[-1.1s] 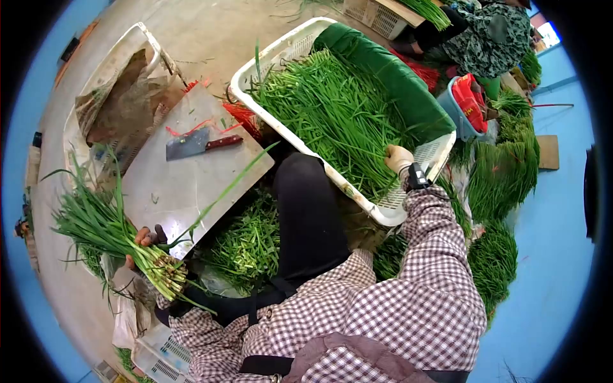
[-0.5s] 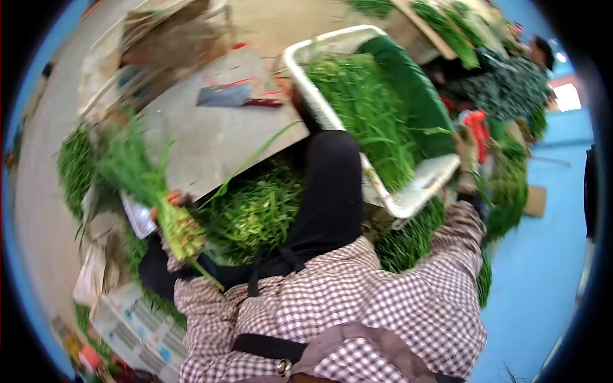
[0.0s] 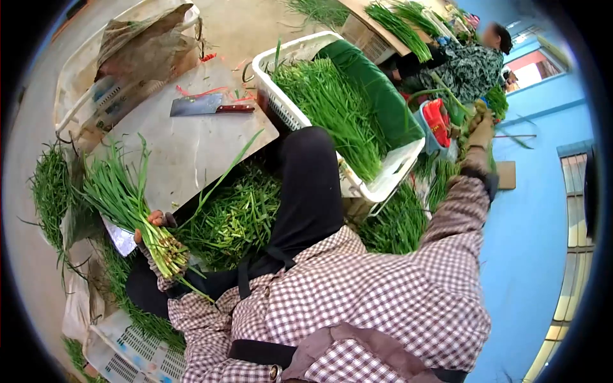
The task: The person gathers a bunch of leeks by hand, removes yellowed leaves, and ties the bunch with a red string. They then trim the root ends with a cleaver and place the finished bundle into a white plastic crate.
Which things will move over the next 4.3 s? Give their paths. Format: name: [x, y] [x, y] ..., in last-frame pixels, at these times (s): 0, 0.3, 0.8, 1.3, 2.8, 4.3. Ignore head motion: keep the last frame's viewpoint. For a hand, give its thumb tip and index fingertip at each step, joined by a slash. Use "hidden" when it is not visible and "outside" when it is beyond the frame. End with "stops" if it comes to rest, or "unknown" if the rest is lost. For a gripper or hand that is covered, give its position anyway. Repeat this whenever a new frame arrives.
bunch of green leeks: [136, 216] [133, 226] [99, 240] [98, 232] [118, 173] [186, 167]
single long leek: [464, 108] [493, 72] [241, 171] [219, 202] hidden hidden
left hand: [137, 232]/[148, 220] [132, 237]/[144, 226] [98, 248]/[110, 231] [95, 246]/[110, 226] [124, 176]/[141, 166] [209, 185]/[210, 182]
right hand: [489, 110]/[480, 107] [525, 96]/[512, 89] [217, 175]/[221, 183] [181, 242]/[181, 239] [245, 275]/[241, 272] [212, 212]/[213, 195]

